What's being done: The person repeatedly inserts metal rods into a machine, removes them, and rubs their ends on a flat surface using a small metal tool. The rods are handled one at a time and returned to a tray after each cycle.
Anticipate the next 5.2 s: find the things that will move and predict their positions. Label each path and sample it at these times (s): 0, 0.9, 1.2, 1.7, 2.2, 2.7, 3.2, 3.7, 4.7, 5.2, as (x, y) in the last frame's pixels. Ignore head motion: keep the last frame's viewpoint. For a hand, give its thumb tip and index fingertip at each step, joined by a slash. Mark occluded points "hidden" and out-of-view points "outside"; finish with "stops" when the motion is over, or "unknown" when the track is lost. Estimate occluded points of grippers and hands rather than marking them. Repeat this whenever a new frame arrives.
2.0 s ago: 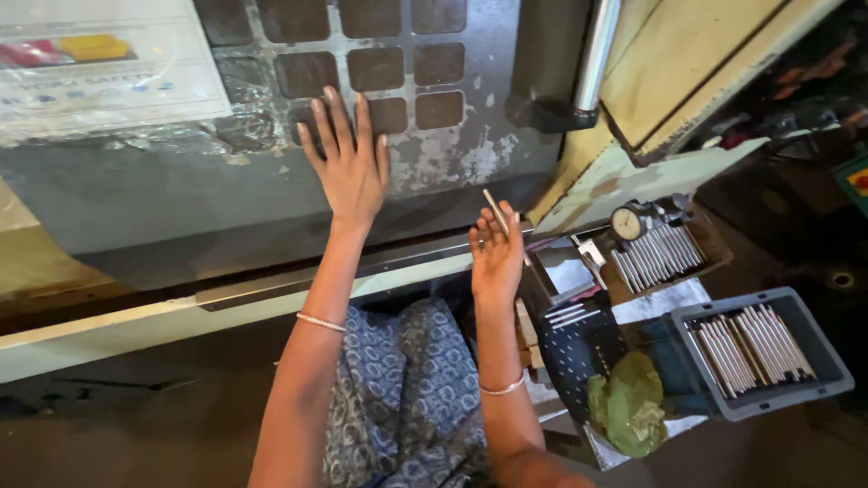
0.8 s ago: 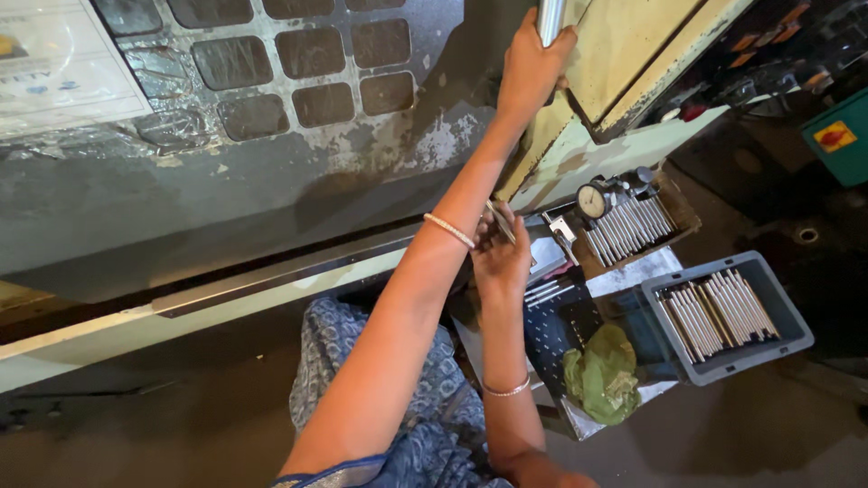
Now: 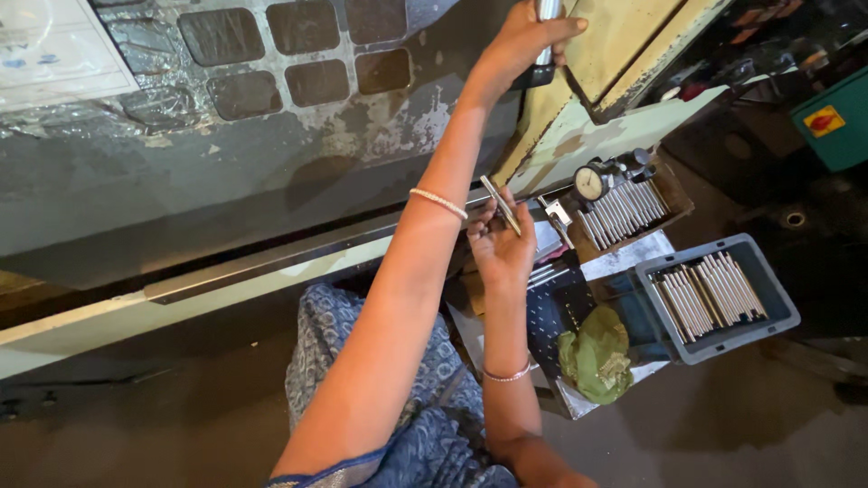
grey sliding machine door: (264, 133) (255, 132) (251, 134) (249, 134) (249, 133) (247, 132) (247, 131) (201, 143) outside outside
steel rod: (500, 205) (499, 198) (496, 205) (501, 207) (506, 206) (508, 201) (509, 202) (496, 204) (377, 149) (240, 59)
left hand: (595, 15)/(566, 27) (590, 3)/(579, 39) (579, 4)/(569, 35) (578, 9)/(576, 24) (582, 14)/(575, 29) (581, 14)/(573, 30) (588, 10)/(578, 25) (532, 5)/(529, 35) (67, 46)/(63, 47) outside
right hand: (526, 206)/(507, 191) (524, 203)/(506, 184) (520, 207)/(499, 189) (528, 211)/(513, 203) (520, 213)/(518, 201) (501, 215)/(520, 191) (504, 217)/(519, 194) (518, 207)/(502, 193) (392, 126)/(352, 123) outside/(209, 8)

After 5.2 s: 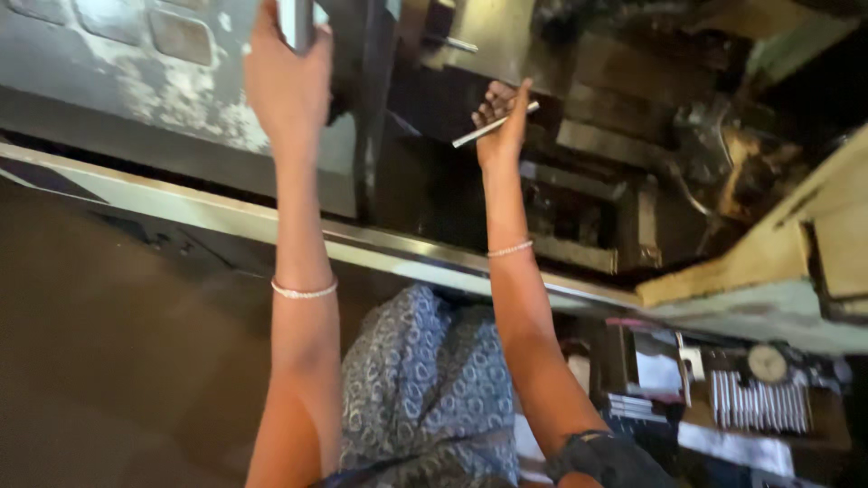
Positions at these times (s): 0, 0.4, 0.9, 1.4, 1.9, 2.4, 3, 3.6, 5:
grey sliding machine door: (170, 98) (144, 56) (150, 49) (152, 49) (152, 56) (179, 64) (211, 47) (186, 51) (270, 134)
steel rod: (495, 125) (453, 66) (473, 55) (452, 64) (471, 68) (482, 72) (483, 71) (481, 73) hidden
steel rod: (454, 43) (454, 43) (454, 43) (446, 11) (440, 15) (449, 16) (459, 13) (460, 19) (620, 296)
left hand: (321, 23)/(280, 2) (326, 4)/outside (335, 2)/(313, 12) (336, 0)/(313, 2) (331, 0)/(311, 4) (332, 1)/outside outside (340, 2)/(310, 5) (394, 58)/(372, 63)
right hand: (533, 70)/(498, 78) outside/(454, 6) outside/(492, 3) outside/(456, 24) (467, 13)/(480, 12) (473, 20)/(480, 19) (476, 21)/(486, 21) (472, 20)/(485, 18) (568, 240)/(575, 246)

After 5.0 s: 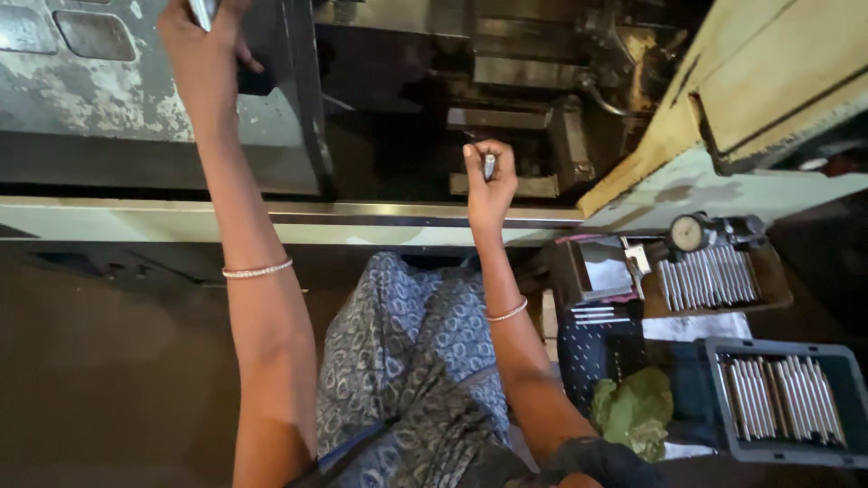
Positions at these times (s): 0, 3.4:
steel rod: (488, 165) (633, 273)
right hand: (470, 149)/(478, 154) (608, 270)/(621, 259)

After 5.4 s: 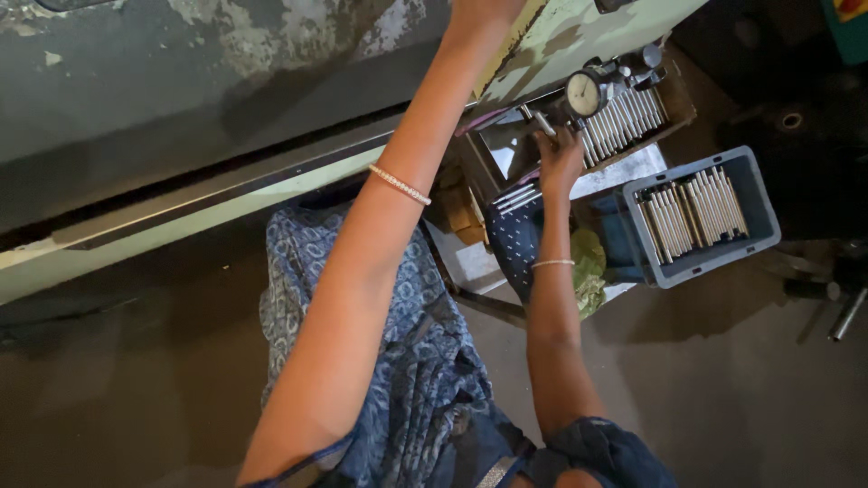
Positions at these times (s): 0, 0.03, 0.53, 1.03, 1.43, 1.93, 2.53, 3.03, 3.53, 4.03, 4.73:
steel rod: (547, 126) (547, 126) (464, 184) (368, 194) (383, 176) (364, 195) (356, 206) (353, 210) (385, 196) (388, 187) (372, 183)
U-shaped metal snap gauge: hidden hidden (441, 181) (348, 206) (365, 212) (362, 216) (361, 208) (364, 207) (323, 199) (309, 201) (360, 205)
flat notched metal plate gauge: hidden hidden hidden hidden hidden (361, 245) (355, 246) (357, 242) (335, 237) (359, 218) (396, 205)
right hand: (536, 128)/(552, 126) (538, 129)/(553, 126) (450, 192)/(462, 194) (362, 207)/(370, 204) (377, 194)/(382, 206) (386, 208)/(382, 193) (375, 219)/(375, 205) (376, 225)/(375, 217) (373, 211)/(372, 209) (371, 211)/(374, 209) (396, 182)/(379, 190)

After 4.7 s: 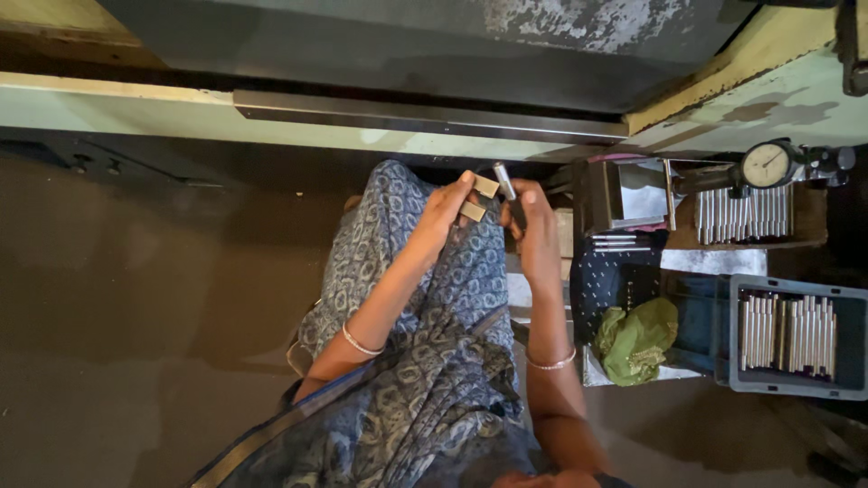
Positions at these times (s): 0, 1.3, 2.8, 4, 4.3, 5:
steel rod: (505, 183) (497, 215) (513, 193) (689, 188) (691, 182) (671, 205)
U-shaped metal snap gauge: (479, 198) (498, 211) (483, 211) hidden hidden (674, 185)
left hand: (468, 176)/(474, 207) (499, 186)/(497, 215) (483, 184)/(486, 211) (474, 185)/(484, 184) (482, 187)/(491, 189) (505, 195)/(513, 198)
right hand: (529, 192)/(506, 192) (489, 231)/(491, 211) (502, 195)/(499, 205) (680, 192)/(692, 195) (682, 183)/(693, 182) (654, 216)/(660, 212)

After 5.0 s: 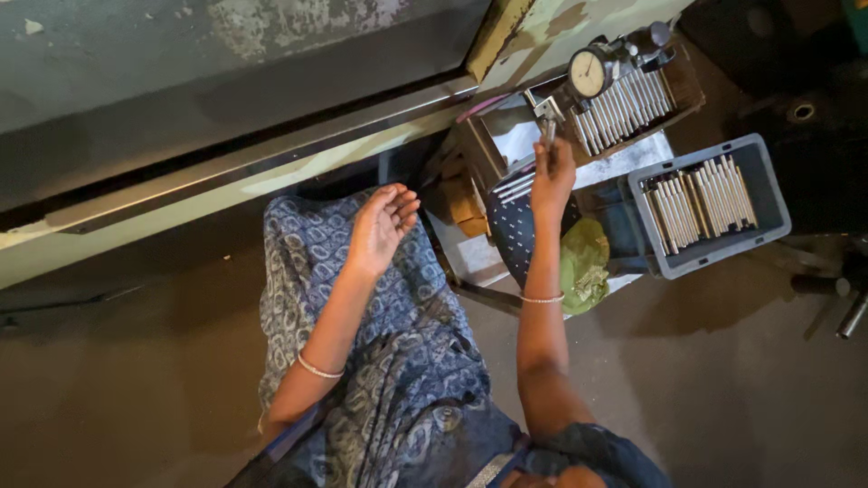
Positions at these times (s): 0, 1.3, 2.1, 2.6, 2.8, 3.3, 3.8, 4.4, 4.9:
steel rod: (549, 131) (539, 114) (574, 120) (582, 119) (582, 131) (582, 131) (582, 131) hidden hidden
steel rod: (517, 195) (517, 195) (517, 195) (517, 195) (517, 195) (530, 210) (483, 192) (410, 196) outside
left hand: (388, 191)/(399, 190) (370, 189)/(380, 188) (373, 190)/(382, 188) (413, 193)/(422, 191) (450, 194)/(461, 192) (462, 207)/(471, 207) (495, 221)/(495, 187) (404, 169)/(425, 175) outside
right hand: (540, 147)/(544, 142) (522, 123)/(528, 112) (565, 125)/(570, 117) (593, 112)/(599, 98) (571, 143)/(573, 152) (530, 189)/(538, 204) (498, 177)/(488, 189) (473, 176)/(453, 179) outside

